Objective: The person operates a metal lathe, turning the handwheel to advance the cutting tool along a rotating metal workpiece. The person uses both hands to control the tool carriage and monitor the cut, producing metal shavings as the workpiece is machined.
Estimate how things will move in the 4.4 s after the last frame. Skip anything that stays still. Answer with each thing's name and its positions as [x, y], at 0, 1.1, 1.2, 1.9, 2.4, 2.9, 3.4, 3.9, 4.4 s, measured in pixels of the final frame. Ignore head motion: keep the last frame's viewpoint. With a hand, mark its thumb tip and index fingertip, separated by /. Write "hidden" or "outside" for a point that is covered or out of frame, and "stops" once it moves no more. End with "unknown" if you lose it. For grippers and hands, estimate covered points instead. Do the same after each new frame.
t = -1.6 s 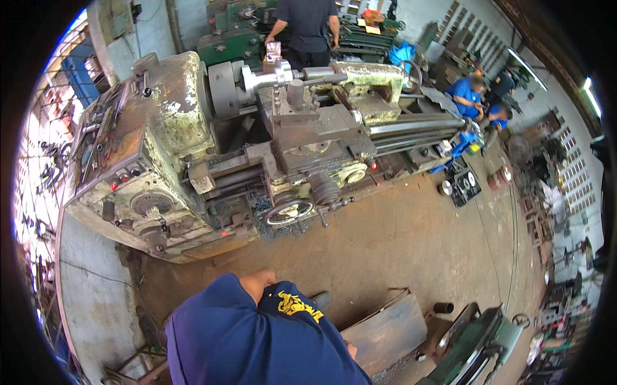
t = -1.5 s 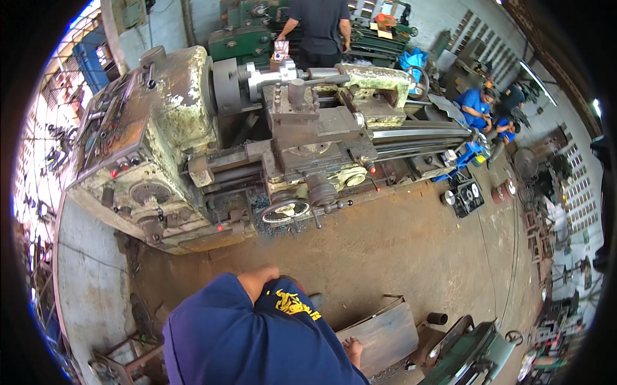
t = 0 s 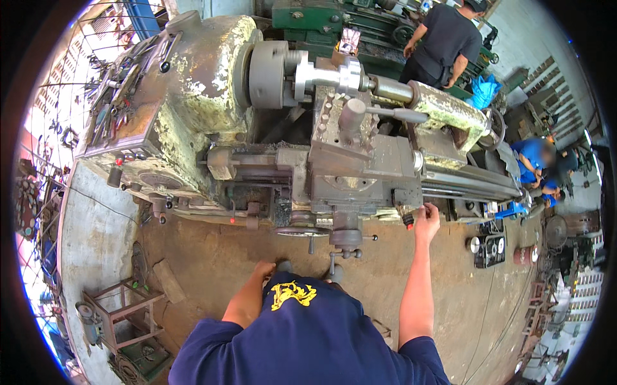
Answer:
left hand: [276, 263]/[275, 265] [333, 242]/[334, 241] [334, 241]/[335, 240] [340, 239]/[337, 238] [336, 237]/[338, 241] [336, 238]/[340, 239] [338, 241]/[341, 242] [341, 242]/[342, 241] [345, 241]/[346, 237]
right hand: [423, 207]/[426, 205] [377, 231]/[384, 226] [358, 243]/[367, 234] [342, 247]/[354, 240] [341, 239]/[347, 237] [343, 242]/[346, 238] [346, 243]/[346, 236] [349, 244]/[346, 236] [370, 246]/[368, 240]

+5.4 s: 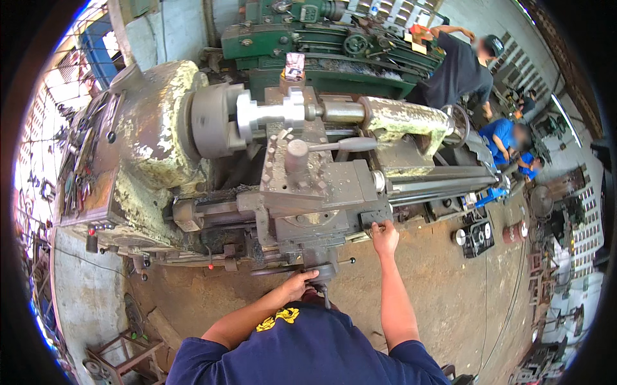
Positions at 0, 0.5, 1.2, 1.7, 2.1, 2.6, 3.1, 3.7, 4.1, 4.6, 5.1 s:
left hand: [316, 272]/[320, 269] [316, 271]/[317, 268] [315, 274]/[322, 273] [318, 273]/[323, 270] [319, 273]/[323, 272] [279, 297]/[275, 290] [317, 277]/[318, 270] [316, 277]/[320, 278] [317, 277]/[321, 276] [314, 272]/[324, 275] [319, 271]/[327, 276]

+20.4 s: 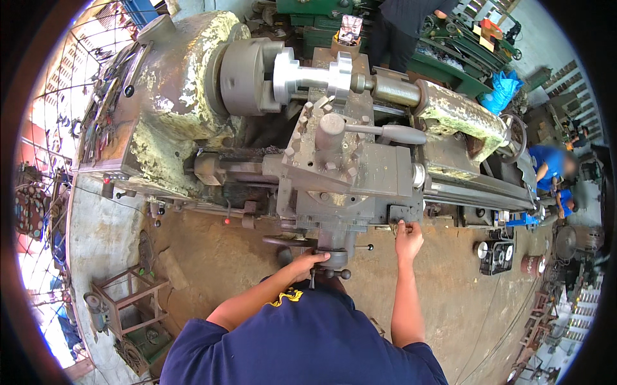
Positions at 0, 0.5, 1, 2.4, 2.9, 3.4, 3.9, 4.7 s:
right hand: [402, 222]/[405, 228] [409, 219]/[412, 225] [411, 219]/[414, 224] stops

